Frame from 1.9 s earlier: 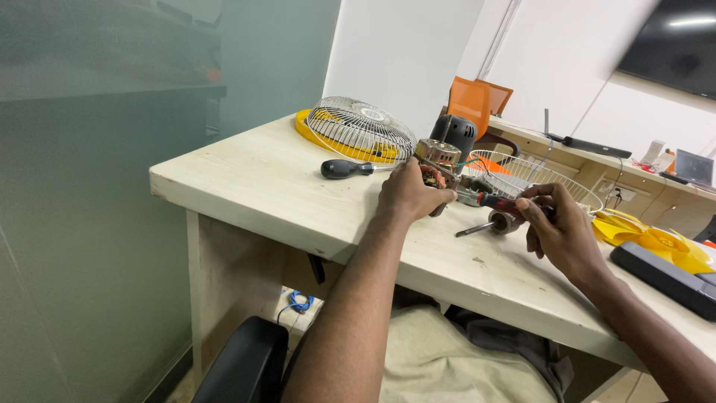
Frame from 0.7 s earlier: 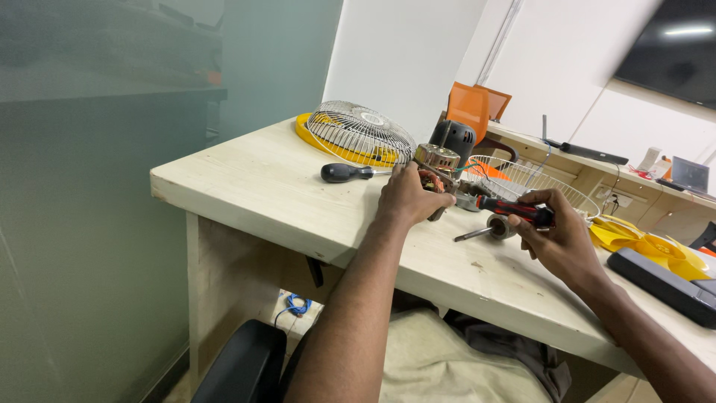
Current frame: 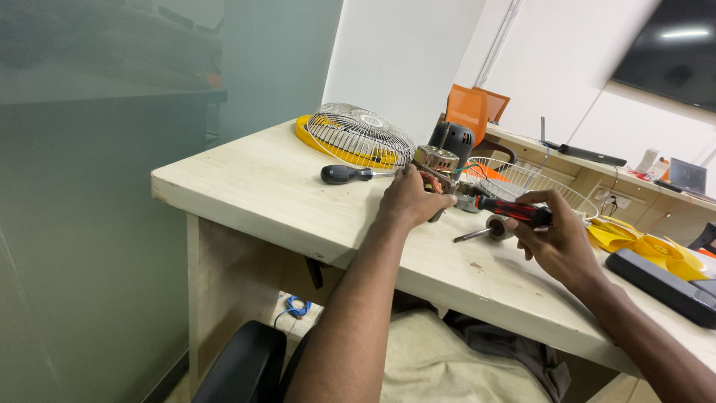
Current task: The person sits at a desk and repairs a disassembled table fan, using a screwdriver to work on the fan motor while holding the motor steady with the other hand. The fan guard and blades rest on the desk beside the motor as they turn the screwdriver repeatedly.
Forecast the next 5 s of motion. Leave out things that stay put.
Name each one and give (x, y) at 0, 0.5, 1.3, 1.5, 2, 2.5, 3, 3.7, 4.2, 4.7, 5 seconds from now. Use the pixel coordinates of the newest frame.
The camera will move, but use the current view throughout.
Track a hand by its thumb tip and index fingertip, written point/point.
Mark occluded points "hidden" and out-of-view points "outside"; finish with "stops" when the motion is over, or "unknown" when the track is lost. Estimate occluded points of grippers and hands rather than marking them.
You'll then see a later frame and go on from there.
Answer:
red and black screwdriver: (501, 207) (494, 218) (505, 209) (497, 208) (509, 207) (499, 207) (508, 206) (502, 201) (515, 208) (513, 198) (519, 198)
left hand: (453, 201)/(417, 171) (454, 202)/(417, 172) (450, 203)/(417, 169) (455, 206)/(421, 168) (452, 202)/(416, 166) (455, 206)/(420, 167) (452, 201)/(415, 169) (456, 208)/(431, 185) (459, 206)/(419, 173) (467, 208)/(436, 190) (461, 195)/(434, 193)
right hand: (509, 222)/(520, 205) (495, 230)/(505, 208) (516, 216)/(523, 206) (505, 222)/(513, 204) (524, 210)/(531, 201) (510, 219)/(521, 203) (523, 213)/(530, 202) (515, 217)/(524, 199) (531, 208)/(539, 202) (527, 208)/(535, 195) (539, 202)/(543, 193)

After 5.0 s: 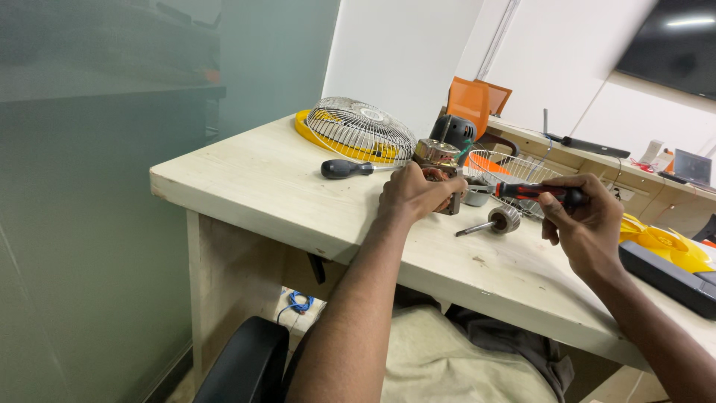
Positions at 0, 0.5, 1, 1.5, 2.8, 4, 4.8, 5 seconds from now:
red and black screwdriver: (521, 191) (517, 193) (516, 193) (514, 192) (509, 199) (507, 199) (496, 204) (495, 202)
left hand: (463, 189)/(435, 187) (464, 181)/(435, 190) (462, 181)/(433, 188) (458, 178)/(430, 176) (468, 195)/(430, 164) (464, 193)/(433, 171) (460, 196)/(429, 165) (460, 197)/(428, 165)
right hand: (542, 195)/(546, 185) (534, 204)/(544, 189) (532, 205)/(545, 190) (530, 201)/(540, 187) (527, 201)/(530, 201) (522, 208)/(534, 199) (506, 224)/(504, 199) (513, 222)/(507, 196)

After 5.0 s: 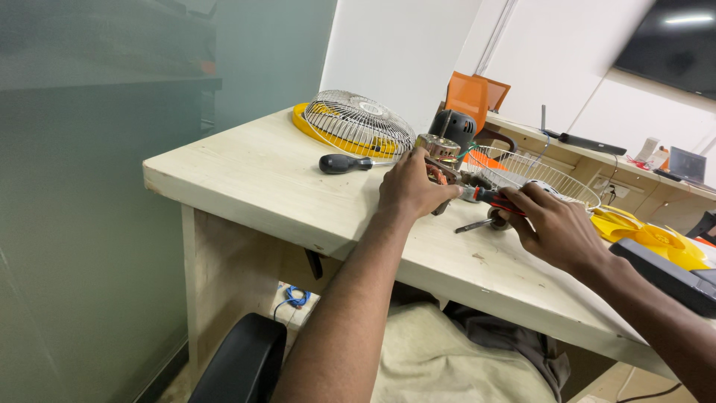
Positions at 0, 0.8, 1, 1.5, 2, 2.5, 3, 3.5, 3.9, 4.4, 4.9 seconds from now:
red and black screwdriver: (493, 198) (495, 211) (494, 209) (491, 213) (494, 208) (492, 216) (495, 211) (493, 216) (493, 209) (491, 214) (488, 214)
metal rotor with shaft: (498, 218) (484, 209) (477, 201) stops
left hand: (459, 193)/(427, 160) (457, 197)/(439, 169) (457, 197)/(441, 175) (460, 203)/(443, 170) (461, 201)/(442, 173) (463, 202)/(442, 170) (467, 203)/(447, 182) (466, 203)/(444, 177) (461, 208)/(442, 176) stops
right hand: (511, 218)/(505, 193) (499, 226)/(498, 204) (497, 222)/(499, 203) (497, 205)/(498, 225) (495, 221)/(496, 204) (492, 228)/(500, 213) (495, 222)/(499, 208) (491, 232)/(498, 212) (494, 222)/(496, 207) (489, 226)/(495, 209) (494, 217)/(493, 212)

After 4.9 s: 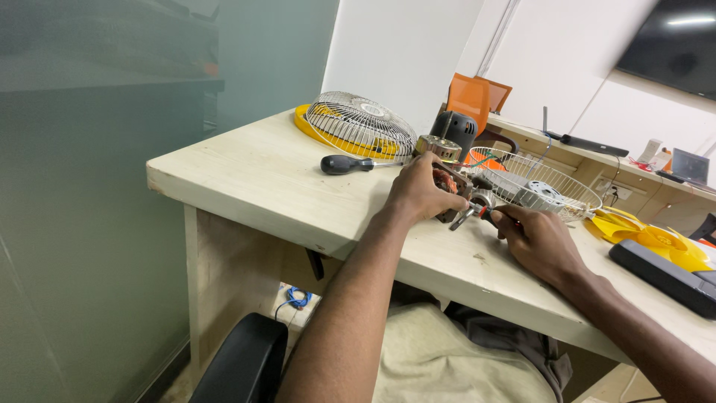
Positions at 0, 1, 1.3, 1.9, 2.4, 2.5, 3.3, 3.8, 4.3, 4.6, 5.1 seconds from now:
left hand: (463, 207)/(442, 172) (458, 204)/(440, 172) (459, 203)/(435, 169) (451, 207)/(429, 175) (450, 207)/(430, 175) (451, 205)/(431, 176) (449, 205)/(426, 172) (449, 205)/(424, 168) (450, 203)/(425, 169) (453, 202)/(427, 167) (454, 200)/(427, 163)
right hand: (496, 218)/(495, 213) (491, 226)/(499, 211) (492, 219)/(495, 204) (485, 228)/(488, 208) (480, 225)/(482, 220) (478, 231)/(485, 212) (483, 226)/(486, 207) (485, 226)/(486, 210) (483, 229)/(483, 208) (484, 230)/(484, 208) (488, 226)/(490, 206)

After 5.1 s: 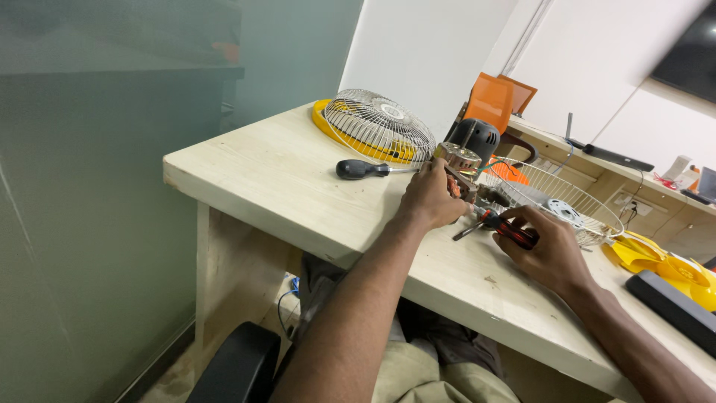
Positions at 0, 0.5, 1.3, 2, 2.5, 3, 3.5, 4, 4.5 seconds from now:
red and black screwdriver: (500, 225) (497, 226) (496, 224) (497, 238) (502, 245) (506, 242) (501, 219) (488, 200) (488, 208)
left hand: (467, 208)/(443, 168) (469, 211)/(447, 173) (469, 214)/(445, 165) (470, 226)/(444, 171) (471, 236)/(445, 177) (474, 230)/(450, 184) (471, 218)/(430, 164) (461, 201)/(420, 151) (461, 202)/(426, 157)
right hand: (500, 239)/(504, 218) (497, 240)/(497, 219) (498, 242)/(501, 223) (501, 257)/(506, 235) (501, 262)/(512, 242) (506, 258)/(508, 233) (498, 235)/(505, 214) (490, 218)/(494, 197) (491, 218)/(492, 217)

